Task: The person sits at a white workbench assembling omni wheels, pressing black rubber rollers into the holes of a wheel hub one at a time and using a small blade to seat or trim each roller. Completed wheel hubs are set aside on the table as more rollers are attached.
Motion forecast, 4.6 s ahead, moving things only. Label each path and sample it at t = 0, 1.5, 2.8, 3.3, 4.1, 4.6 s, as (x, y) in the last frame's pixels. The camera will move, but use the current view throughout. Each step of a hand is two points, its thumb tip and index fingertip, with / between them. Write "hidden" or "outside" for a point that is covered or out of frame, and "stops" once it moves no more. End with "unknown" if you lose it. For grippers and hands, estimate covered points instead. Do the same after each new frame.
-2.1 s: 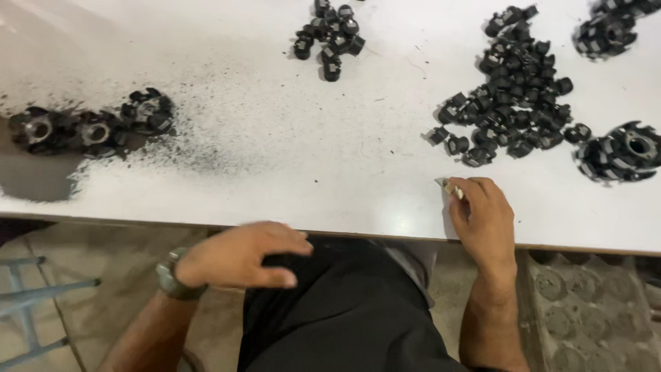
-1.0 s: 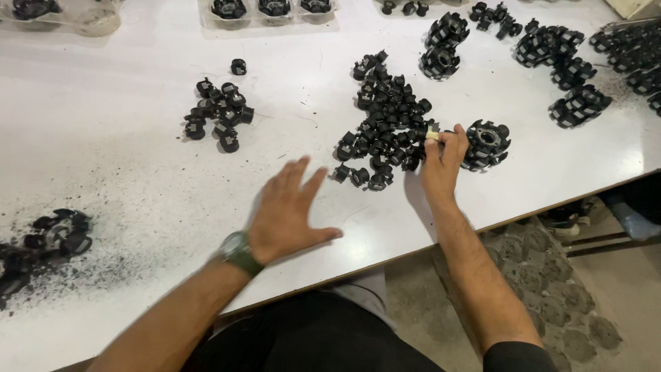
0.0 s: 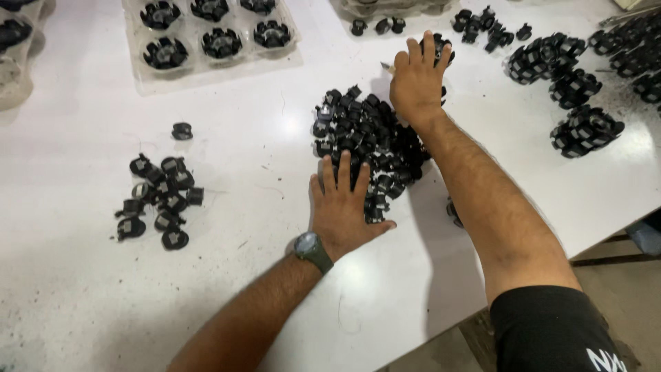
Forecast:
small blade with taped handle: (389, 68) (425, 129) (472, 103) (468, 98) (477, 93) (408, 154)
large pile of black rollers: (370, 145) (381, 117) (447, 56) (460, 63) (459, 70) (424, 118)
stack of black wheel hubs: (426, 95) (511, 107) stops
stack of black wheel hubs: (434, 52) (528, 74) stops
left hand: (390, 228)/(363, 164) (383, 181)/(373, 111) (373, 27)/(343, 18) outside (349, 169)/(342, 157) outside
right hand: (398, 71)/(398, 57) (426, 128)/(428, 129) (472, 100)/(471, 100) (466, 100)/(465, 98) (478, 89)/(480, 85) (416, 170)/(421, 164)

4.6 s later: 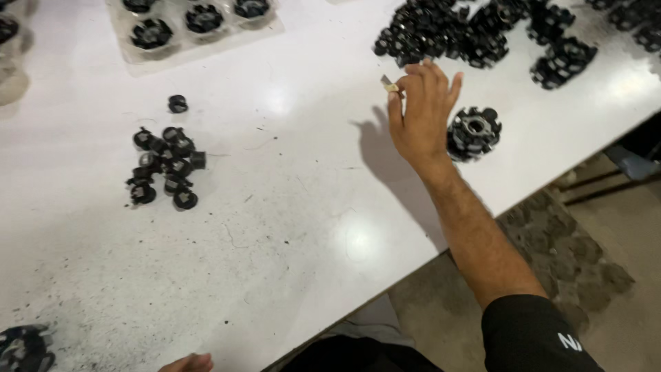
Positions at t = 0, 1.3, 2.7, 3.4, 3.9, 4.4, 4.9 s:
small blade with taped handle: (389, 85) (210, 261) (301, 298) (326, 277) (344, 269) (364, 270) (352, 295)
black wheel hub with metal center: (23, 349) (23, 349) (291, 285) (301, 287) (322, 299) (323, 293) (326, 295)
black wheel hub with metal center: hidden outside outside (230, 339) (236, 340) stops
black wheel hub with metal center: hidden outside outside (216, 282) stops
left hand: (215, 335)/(218, 322) outside (13, 361)/outside (308, 337)/(288, 281) (342, 325)/(310, 307) (312, 301)/(302, 293) (331, 305)/(321, 292)
right hand: (398, 99)/(402, 92) (216, 267)/(210, 261) (304, 304)/(308, 297) (333, 287)/(340, 272) (351, 281)/(353, 271) (365, 275)/(369, 270) (352, 301)/(358, 293)

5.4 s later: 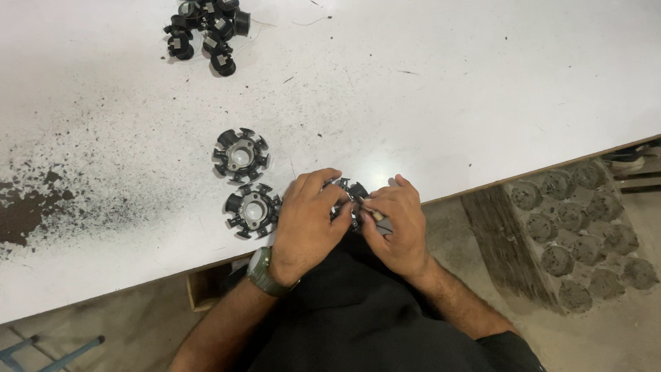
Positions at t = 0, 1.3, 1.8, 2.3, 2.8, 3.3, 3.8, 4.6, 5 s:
left hand: (348, 208)/(343, 200) (348, 205)/(341, 200) (333, 192)/(326, 189) (341, 198)/(336, 190) (341, 194)/(340, 184) (343, 198)/(341, 187) (341, 195)/(336, 187) (339, 202)/(335, 189) (340, 202)/(336, 197)

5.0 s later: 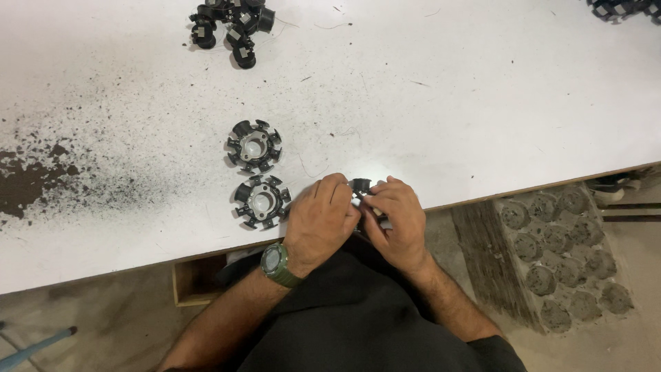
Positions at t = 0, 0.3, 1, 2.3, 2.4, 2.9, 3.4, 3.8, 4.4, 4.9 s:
small blade with taped handle: (372, 207) (372, 204) (396, 187) (347, 213) (345, 214) (344, 216) (341, 214) (341, 215) (348, 206) (346, 204)
black wheel hub with metal center: (355, 205) (357, 202) (413, 153) stops
black wheel hub with metal center: (262, 202) (262, 202) (281, 196) (314, 210) stops
left hand: (347, 203)/(345, 197) (347, 205)/(345, 192) (304, 226)/(258, 156) (322, 214)/(313, 197) (321, 211)/(312, 197) (317, 211)/(314, 203) (322, 208)/(315, 204) (320, 208)/(314, 206) (312, 208)/(304, 186) (307, 197)/(304, 190)
right hand: (364, 207)/(368, 198) (366, 204)/(363, 195) (390, 188)/(396, 180) (342, 216)/(347, 207) (340, 217)/(345, 207) (338, 219)/(339, 209) (338, 217)/(338, 207) (336, 218)/(336, 208) (343, 208)/(343, 197) (339, 205)/(342, 196)

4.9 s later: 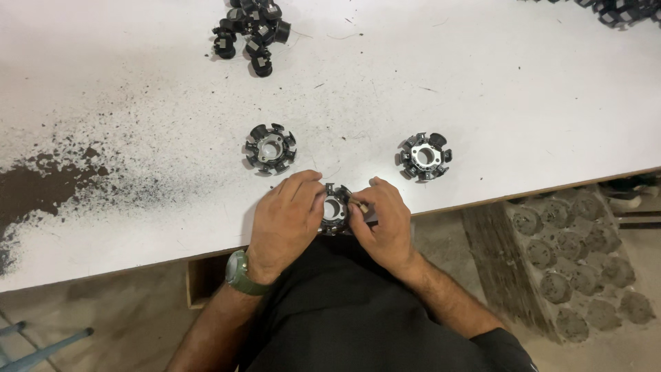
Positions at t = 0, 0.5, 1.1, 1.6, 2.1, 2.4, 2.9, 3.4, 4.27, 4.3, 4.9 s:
small blade with taped handle: (359, 205) (360, 205) (360, 204) (356, 212) (354, 216) (351, 213) (400, 182) (434, 150) (354, 202) (354, 202) (348, 215)
black wheel hub with metal center: (424, 156) (424, 156) (424, 156) (424, 156) (424, 156) (424, 156) (424, 156) (459, 130) stops
black wheel hub with metal center: (330, 210) (331, 210) (331, 210) (334, 212) (332, 214) (334, 214) (385, 184) (417, 152) stops
black wheel hub with metal center: (270, 149) (270, 149) (270, 149) (270, 149) (270, 149) (270, 149) (270, 149) (317, 190) (320, 205) stops
left hand: (322, 197)/(320, 190) (325, 198)/(325, 183) (326, 213)/(328, 202) (327, 200)/(326, 192) (324, 207)/(325, 199) (326, 209)/(325, 202) (262, 144)/(221, 121) (323, 218)/(321, 151) (320, 206)/(318, 191) (322, 206)/(318, 192) (323, 212)/(318, 201)
right hand: (352, 205)/(355, 196) (353, 206)/(356, 197) (352, 203)/(353, 195) (350, 216)/(351, 206) (348, 217)/(349, 209) (344, 215)/(345, 206) (394, 181)/(398, 175) (427, 150)/(433, 143) (348, 204)/(348, 193) (348, 203)/(348, 193) (342, 216)/(342, 205)

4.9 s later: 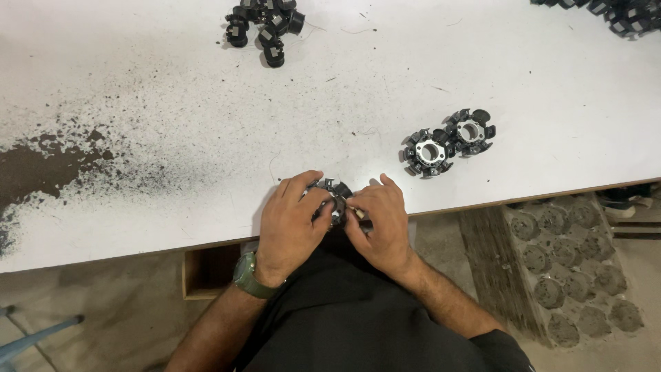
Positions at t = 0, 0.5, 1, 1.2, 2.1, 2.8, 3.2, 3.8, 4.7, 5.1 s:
left hand: (330, 207)/(326, 195) (336, 203)/(330, 195) (331, 204)/(325, 200) (331, 207)/(327, 200) (331, 199)/(325, 197) (330, 202)/(324, 201) (317, 197)/(312, 176) (329, 204)/(329, 195) (324, 193)/(321, 186) (322, 198)/(320, 189)
right hand: (349, 212)/(350, 200) (348, 209)/(349, 199) (349, 212)/(350, 202) (347, 212)/(350, 201) (350, 211)/(352, 201) (345, 210)/(345, 202) (352, 200)/(355, 192) (347, 198)/(349, 189) (349, 209)/(352, 198) (343, 211)/(344, 198)

